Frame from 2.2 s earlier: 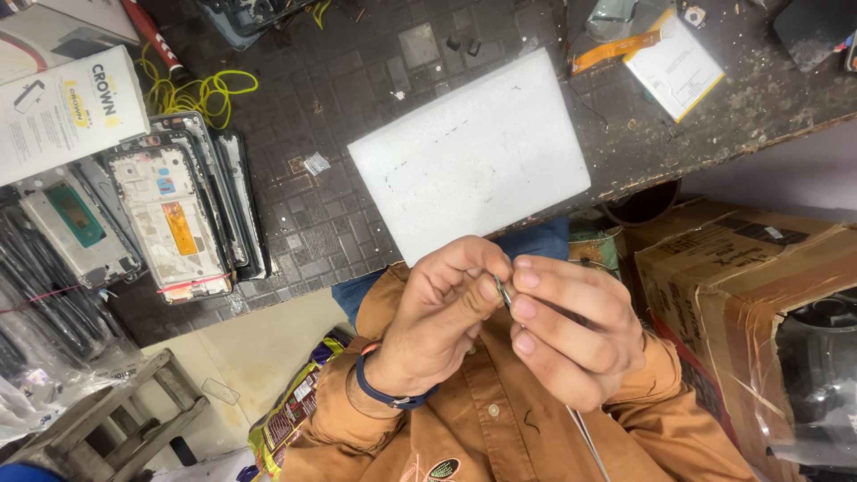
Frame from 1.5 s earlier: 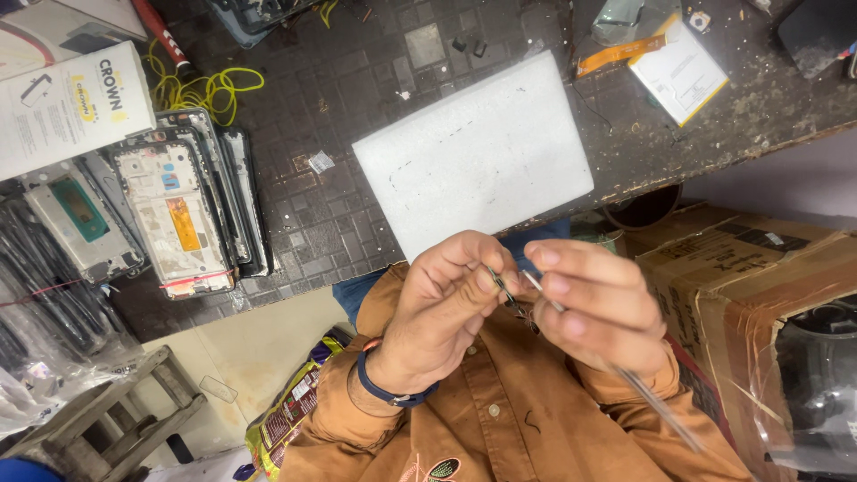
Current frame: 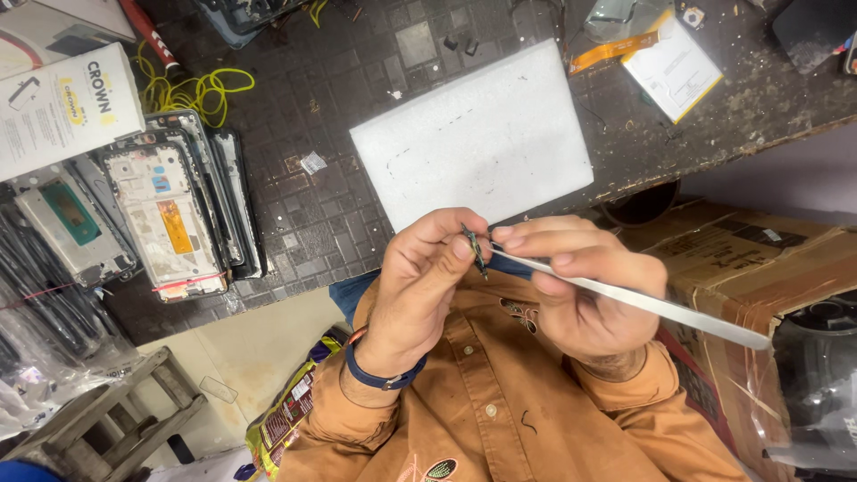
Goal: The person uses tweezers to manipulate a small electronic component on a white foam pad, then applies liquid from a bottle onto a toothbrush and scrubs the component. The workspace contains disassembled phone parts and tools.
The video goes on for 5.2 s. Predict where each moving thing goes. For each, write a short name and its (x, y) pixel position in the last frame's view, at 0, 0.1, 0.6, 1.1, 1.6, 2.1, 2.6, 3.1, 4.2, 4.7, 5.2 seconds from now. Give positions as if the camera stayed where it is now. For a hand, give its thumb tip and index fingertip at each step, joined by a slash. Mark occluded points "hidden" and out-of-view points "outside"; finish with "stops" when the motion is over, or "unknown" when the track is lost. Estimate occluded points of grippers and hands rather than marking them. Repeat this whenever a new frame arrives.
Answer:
small green circuit board: (475, 252) (475, 251) (481, 250) (480, 271) (483, 281) (485, 283) (502, 278) (496, 269) (481, 263) (479, 274) (478, 279)
long metal tweezers: (629, 299) (623, 301) (610, 302) (555, 378) (564, 415) (594, 372) (679, 283) (648, 316) (614, 334) (587, 366) (542, 373)
left hand: (465, 246)/(481, 229) (464, 247)/(482, 230) (469, 244)/(481, 232) (471, 261)/(482, 255) (472, 267)/(487, 265) (474, 274)/(486, 266) (513, 287)/(526, 234) (484, 257)/(501, 246) (470, 253)/(484, 239) (476, 263)/(484, 260) (469, 273)/(480, 265)
right hand: (542, 270)/(573, 256) (536, 273)/(564, 255) (513, 263)/(536, 255) (484, 294)/(507, 304) (490, 293)/(512, 325) (517, 304)/(567, 322) (567, 254)/(606, 238) (546, 277)/(585, 261) (518, 279)/(540, 273) (487, 296)/(504, 296) (480, 295)/(496, 312)

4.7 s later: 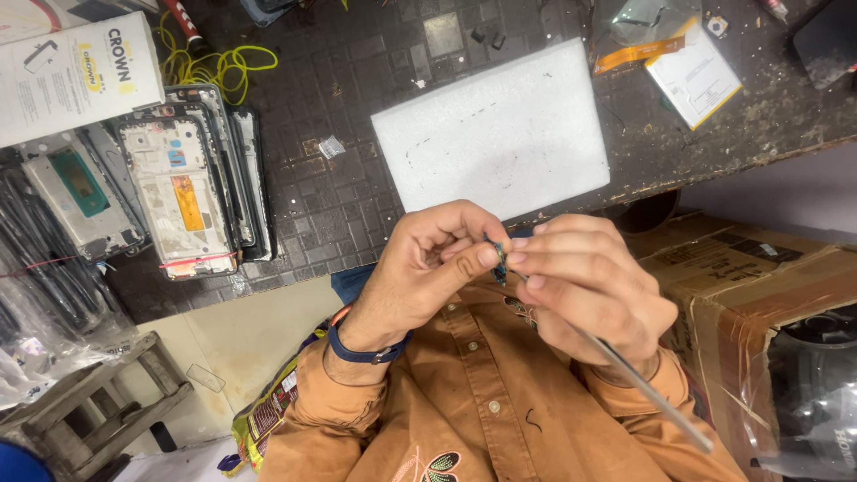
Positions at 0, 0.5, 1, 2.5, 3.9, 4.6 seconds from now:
small green circuit board: (499, 262) (501, 267) (496, 282) (489, 243) (502, 281) (503, 279)
long metal tweezers: (613, 356) (564, 362) (534, 343) (617, 286) (575, 405) (619, 358)
left hand: (498, 252)/(505, 249) (492, 260)/(502, 253) (483, 263)/(491, 257) (482, 233)/(497, 226) (493, 272)/(498, 264) (490, 263)/(501, 258)
right hand: (511, 284)/(532, 283) (502, 283)/(521, 299) (498, 266)/(510, 293) (517, 253)/(536, 246) (509, 293)/(527, 320) (523, 303)/(566, 302)

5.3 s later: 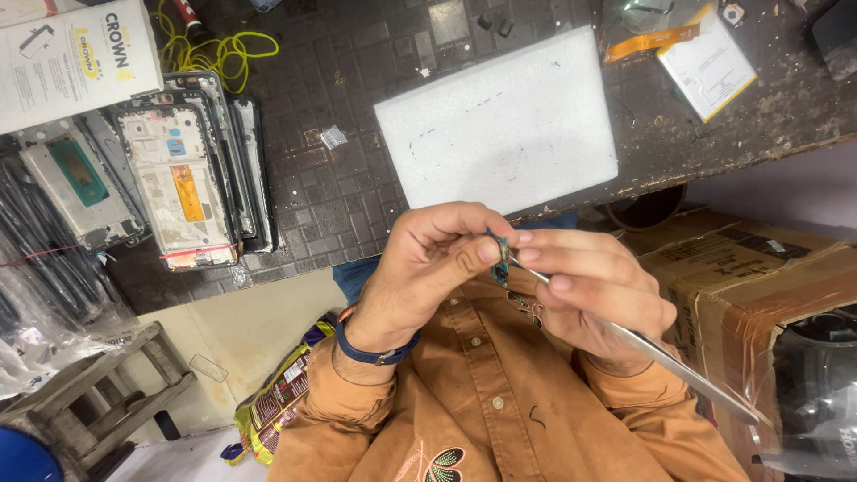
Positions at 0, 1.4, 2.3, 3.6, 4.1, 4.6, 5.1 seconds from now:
small green circuit board: (501, 258) (489, 245) (478, 239) (501, 255) (499, 252) (501, 246) (508, 257)
long metal tweezers: (637, 340) (630, 289) (678, 245) (585, 366) (610, 340) (638, 308) (662, 296)
left hand: (493, 248)/(509, 242) (488, 236)/(508, 217) (472, 226)/(496, 212) (492, 246)/(509, 238) (486, 242)/(501, 232) (490, 238)/(508, 226) (501, 245)/(517, 238)
right hand: (533, 283)/(560, 278) (524, 248)/(537, 241) (559, 252)/(563, 241) (504, 272)/(524, 266) (528, 275)/(552, 269) (529, 258)/(560, 251) (525, 262)/(545, 250)

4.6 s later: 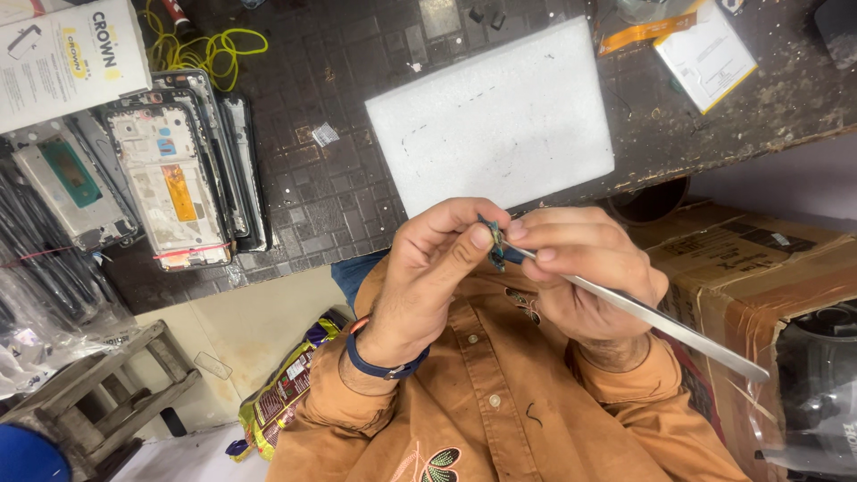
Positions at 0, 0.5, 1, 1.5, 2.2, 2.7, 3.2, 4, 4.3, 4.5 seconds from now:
small green circuit board: (494, 244) (501, 255) (517, 273) (493, 259) (499, 258) (496, 252) (502, 256) (474, 256) (473, 250) (481, 246)
long metal tweezers: (632, 308) (656, 296) (565, 376) (567, 404) (664, 309) (643, 311) (572, 369) (510, 388) (601, 338) (607, 322)
left hand: (483, 236)/(501, 223) (494, 243)/(511, 235) (507, 266)/(521, 255) (479, 242)/(496, 237) (488, 243)/(506, 232) (489, 238)/(504, 227) (491, 243)/(505, 238) (455, 242)/(480, 228) (458, 237)/(486, 226) (464, 235)/(494, 221)
right hand: (521, 256)/(552, 250) (517, 260)/(537, 249) (519, 287)/(535, 300) (524, 312)/(532, 331) (559, 280)/(583, 257) (543, 263)/(555, 255) (502, 280)/(523, 286) (448, 296)/(461, 308) (527, 290)/(556, 276) (525, 281)/(553, 268)

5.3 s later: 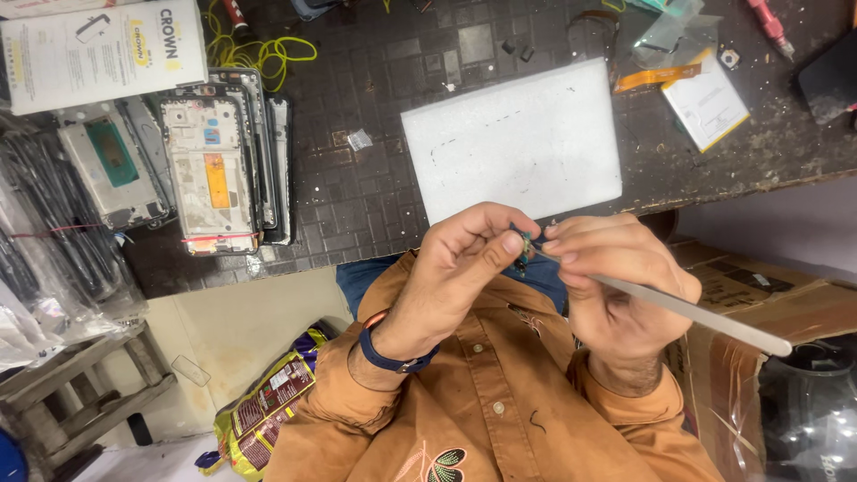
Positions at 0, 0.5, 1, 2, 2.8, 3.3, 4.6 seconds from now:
small green circuit board: (524, 250) (525, 273) (524, 270) (510, 255) (505, 250) (508, 274) (507, 272)
long metal tweezers: (659, 300) (573, 377) (536, 357) (633, 335) (632, 318) (558, 378) (598, 353)
left hand: (514, 240)/(533, 232) (515, 259)/(531, 253) (513, 253)/(530, 254) (496, 242)/(520, 237) (497, 241)/(518, 236) (498, 257)/(516, 259) (496, 255)/(510, 257)
right hand: (553, 252)/(570, 246) (524, 297)/(545, 301) (525, 276)/(525, 311) (564, 296)/(598, 283) (545, 266)/(561, 264) (507, 287)/(520, 301) (528, 300)/(560, 300)

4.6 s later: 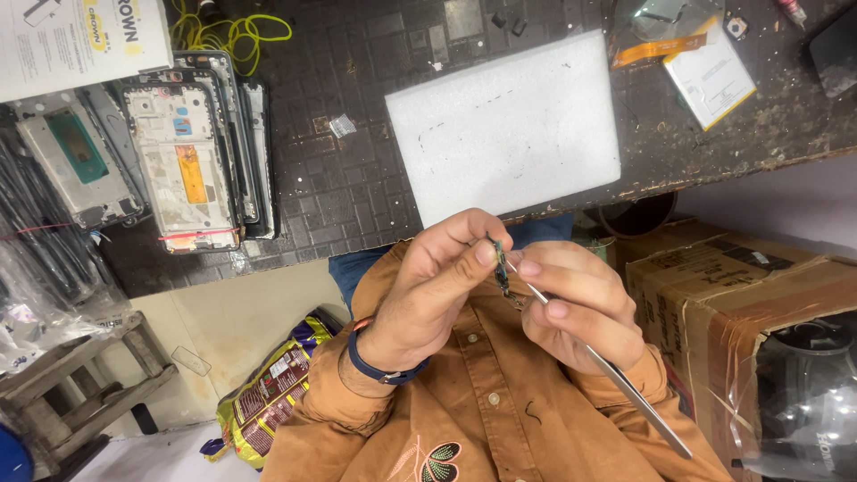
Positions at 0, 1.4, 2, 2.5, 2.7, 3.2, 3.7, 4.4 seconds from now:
small green circuit board: (501, 266) (504, 275) (507, 288) (453, 232) (450, 214) (479, 144) (483, 138) (484, 138)
long metal tweezers: (599, 359) (554, 374) (586, 339) (713, 241) (673, 189) (653, 89) (680, 92) (680, 92)
left hand: (488, 249)/(504, 249) (496, 257)/(512, 259) (494, 268)/(508, 269) (437, 222)/(451, 215) (443, 198)/(453, 190) (478, 144)/(474, 131) (481, 139)/(478, 117) (485, 146)/(471, 123)
right hand: (524, 296)/(557, 297) (498, 292)/(514, 292) (547, 276)/(571, 270) (623, 212)/(631, 185) (666, 171)/(638, 182) (626, 132)/(641, 116) outside outside

